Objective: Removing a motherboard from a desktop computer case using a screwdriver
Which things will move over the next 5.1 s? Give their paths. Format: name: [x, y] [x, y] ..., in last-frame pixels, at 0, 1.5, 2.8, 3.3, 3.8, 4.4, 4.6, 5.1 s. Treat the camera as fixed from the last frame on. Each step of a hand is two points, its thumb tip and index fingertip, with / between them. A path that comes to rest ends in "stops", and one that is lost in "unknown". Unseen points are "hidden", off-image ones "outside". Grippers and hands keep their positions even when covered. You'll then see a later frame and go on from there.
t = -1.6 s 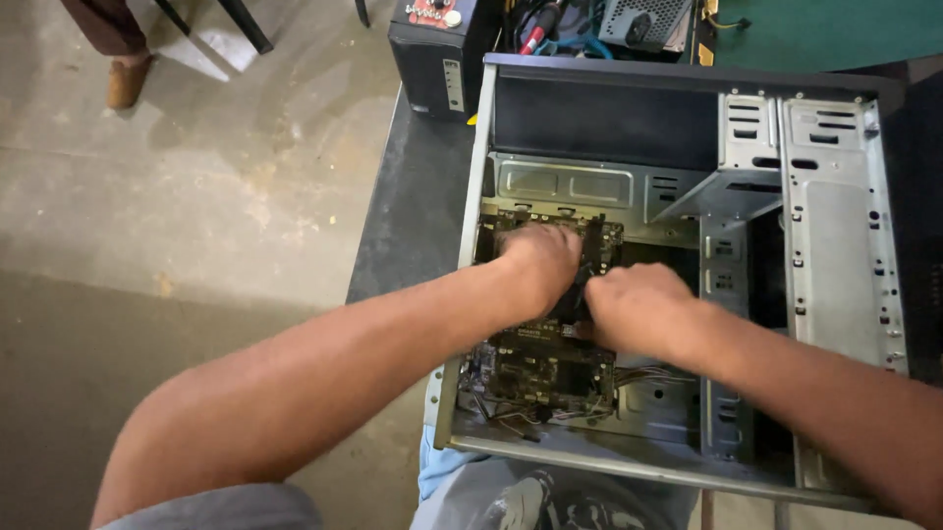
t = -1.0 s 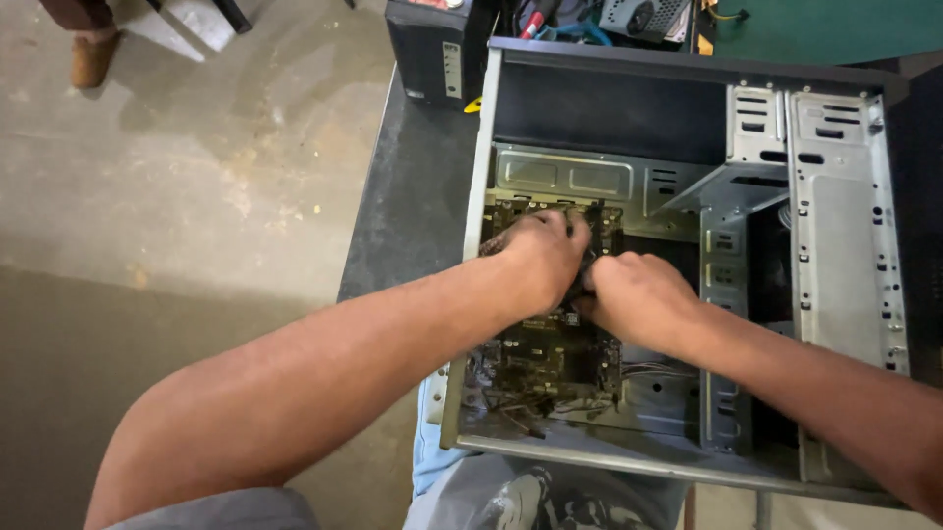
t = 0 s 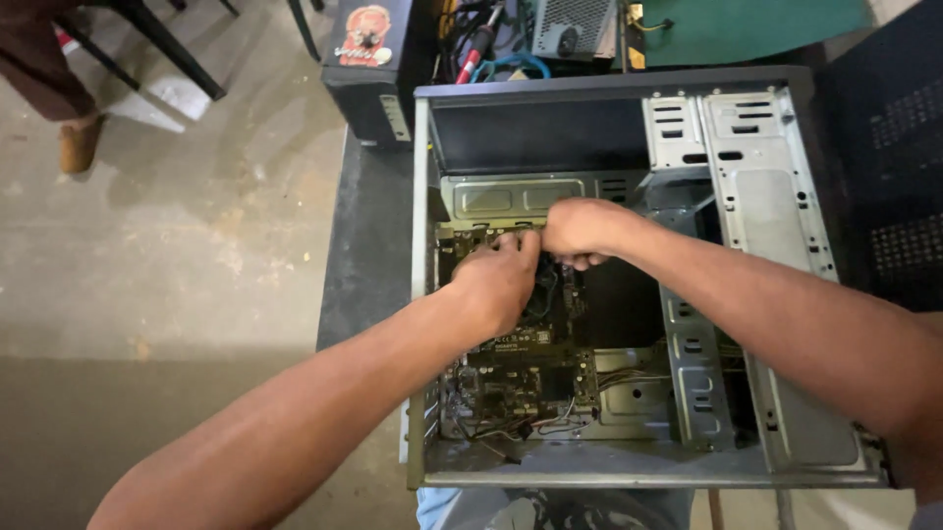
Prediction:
black CPU cooler fan with blue label: [525, 289] outside outside hidden hidden hidden hidden hidden
left hand: [514, 289]/[522, 248] outside outside [534, 141]/[526, 136] [520, 144]/[495, 148] [520, 140]/[507, 144] stops
right hand: [544, 248]/[562, 264] [763, 308]/[788, 245] [832, 299]/[834, 246] [630, 295]/[637, 260] [540, 274]/[594, 279] [503, 296]/[522, 271] [467, 363]/[465, 303] [481, 350]/[489, 307]

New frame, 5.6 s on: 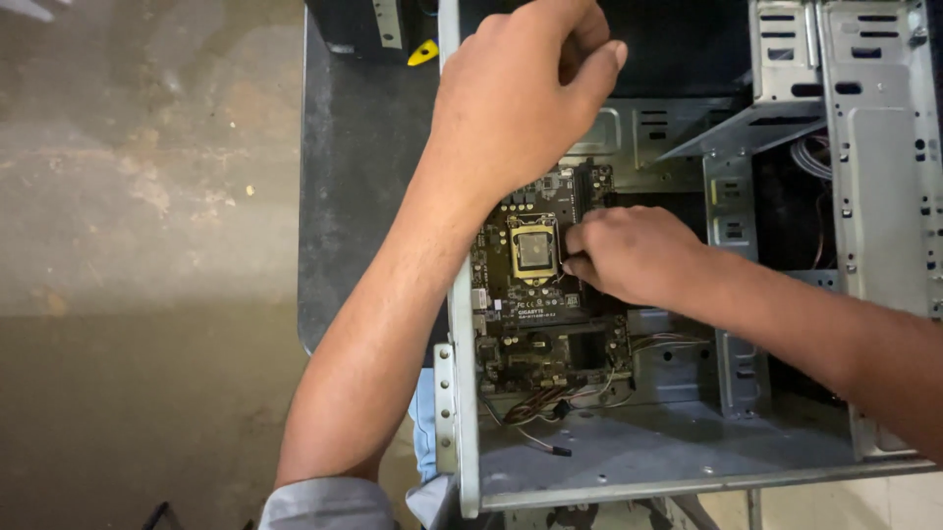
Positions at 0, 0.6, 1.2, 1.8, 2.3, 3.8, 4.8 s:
left hand: [614, 55]/[594, 70] [609, 64]/[585, 65] [598, 99]/[577, 71] [587, 97]/[560, 90] [577, 106]/[553, 100] [572, 127]/[565, 137] [565, 107]/[552, 124]
right hand: [574, 267]/[589, 266] [559, 271]/[575, 245] [584, 260]/[582, 273] [566, 274]/[587, 274] [549, 263]/[586, 289] [573, 171]/[592, 189] [541, 269]/[549, 248]

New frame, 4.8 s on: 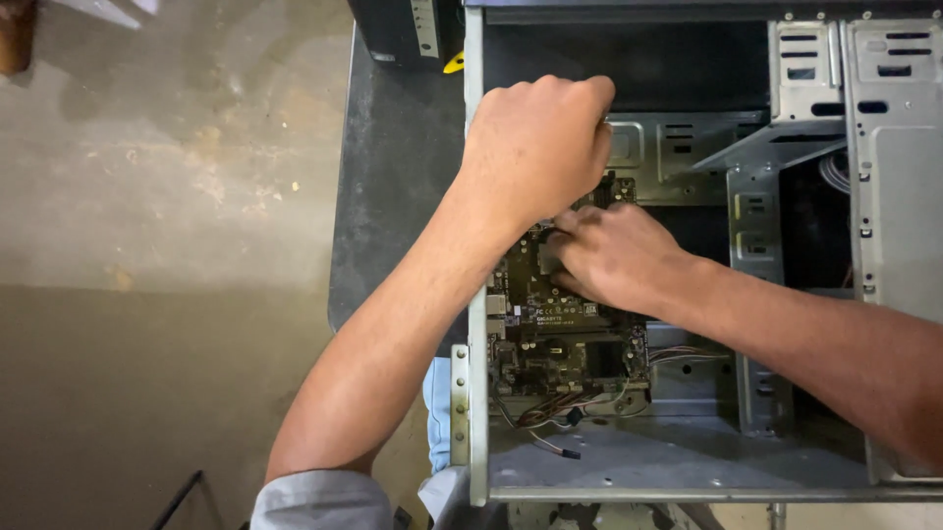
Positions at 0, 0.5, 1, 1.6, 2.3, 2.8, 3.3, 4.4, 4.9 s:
left hand: [585, 123]/[572, 138] [586, 120]/[573, 140] [588, 121]/[575, 138] [586, 124]/[575, 135] [598, 128]/[585, 125] [590, 115]/[575, 127] [591, 131]/[588, 111] [584, 146]/[588, 104] [583, 144]/[588, 106]
right hand: [560, 275]/[569, 255] [556, 275]/[570, 248] [558, 278]/[571, 252] [556, 279]/[560, 244] [558, 270]/[558, 242] [556, 277]/[557, 249] [570, 248]/[554, 237] [530, 236]/[513, 247] [519, 246]/[511, 259]

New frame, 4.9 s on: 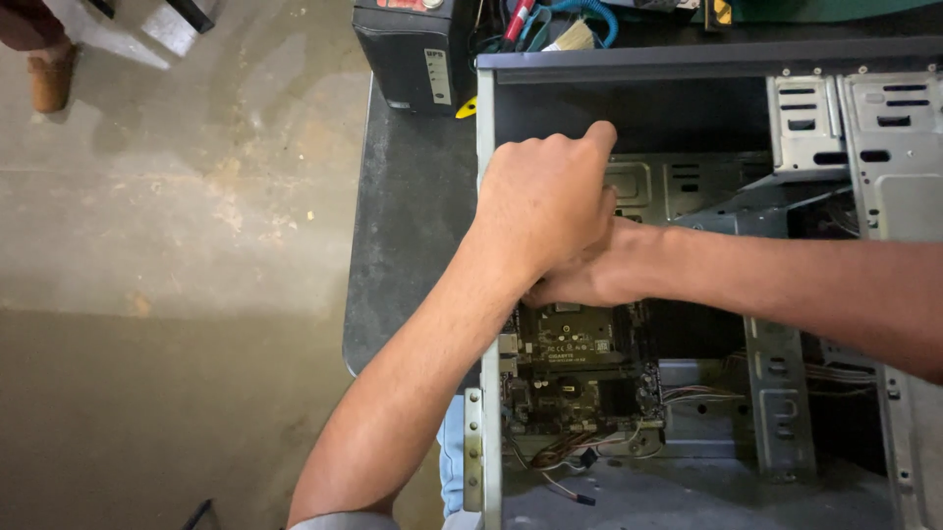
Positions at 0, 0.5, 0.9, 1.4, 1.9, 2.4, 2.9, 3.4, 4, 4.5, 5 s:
small square CPU chip: [566, 303] [557, 295] [647, 228] [819, 101] outside [814, 1] [783, 14] [780, 14] hidden hidden hidden
left hand: [592, 193]/[596, 156] [596, 203]/[594, 159] [606, 199]/[593, 164] [624, 191]/[598, 166] [613, 197]/[585, 172] [595, 210]/[568, 194] [607, 213]/[564, 204] [598, 215]/[564, 207] [602, 203]/[576, 192] [596, 95]/[590, 107] [608, 115]/[592, 115]
right hand: [531, 286]/[522, 299] [567, 302]/[553, 307] [559, 321]/[539, 314] [581, 328]/[562, 308] outside [792, 7]/outside [761, 25]/[792, 6] [748, 21]/[794, 13] outside [727, 115]/[703, 129] [577, 237]/[593, 234]

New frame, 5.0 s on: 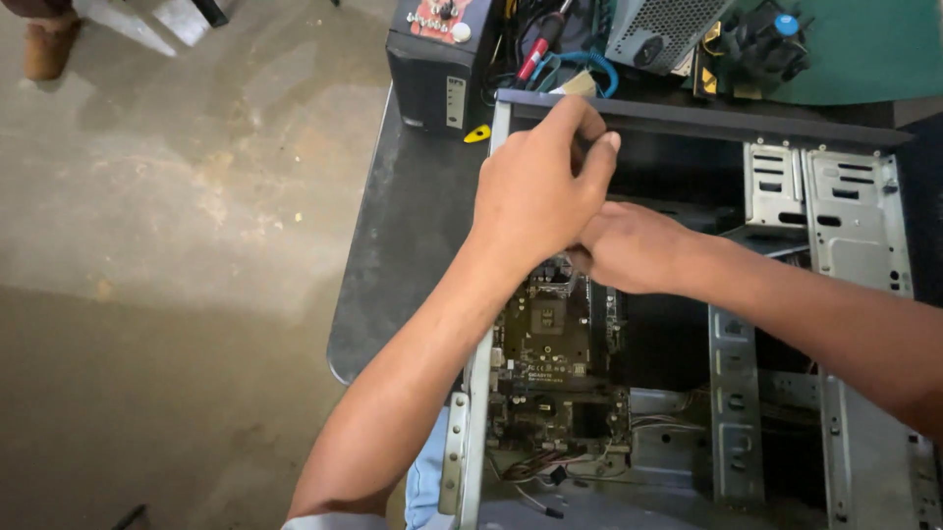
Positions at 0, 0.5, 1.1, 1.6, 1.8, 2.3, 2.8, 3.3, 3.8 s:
right hand: [568, 262]/[583, 261] [601, 260]/[602, 248] [590, 278]/[630, 224] [588, 279]/[634, 229] [577, 270]/[601, 246] [572, 282]/[584, 228] [517, 342]/[534, 296] [498, 393]/[487, 331] [586, 317]/[641, 306]

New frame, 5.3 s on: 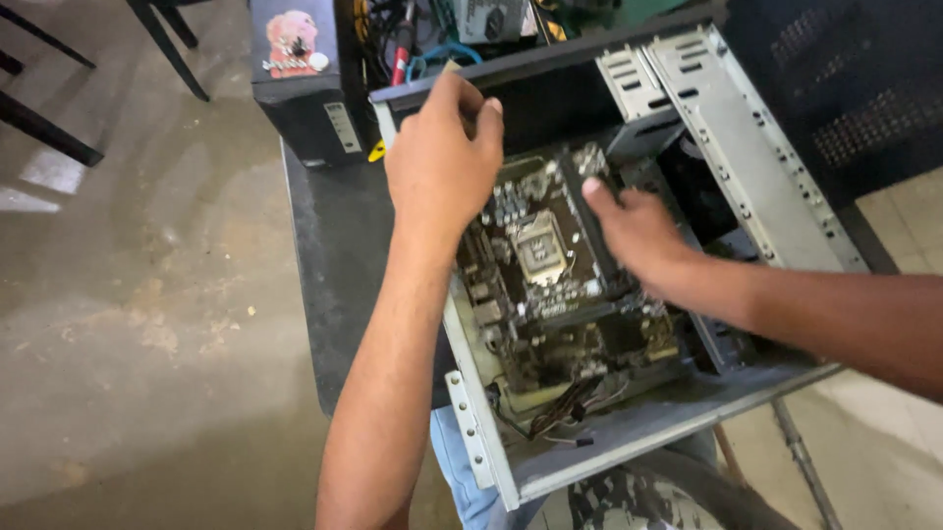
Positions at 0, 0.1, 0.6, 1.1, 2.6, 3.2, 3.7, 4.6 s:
Gigabyte motherboard: [560, 268] [571, 253] [607, 195] [806, 96] [371, 81] [347, 126] [319, 401] hidden
open desktop computer case: [619, 258] [619, 258] [619, 258] [651, 263] [637, 246] [636, 222] [575, 131] [612, 31]
left hand: [494, 106]/[477, 119] [494, 104]/[476, 114] [425, 48]/[423, 56] [443, 211]/[385, 179] [275, 167]/[293, 111] [254, 248]/[189, 153] outside unknown
right hand: [592, 182]/[612, 207] [606, 165]/[622, 213] [715, 108]/[698, 163] outside [680, 144]/[744, 31] [747, 146]/[851, 24] [720, 100]/outside [596, 176]/[782, 69]

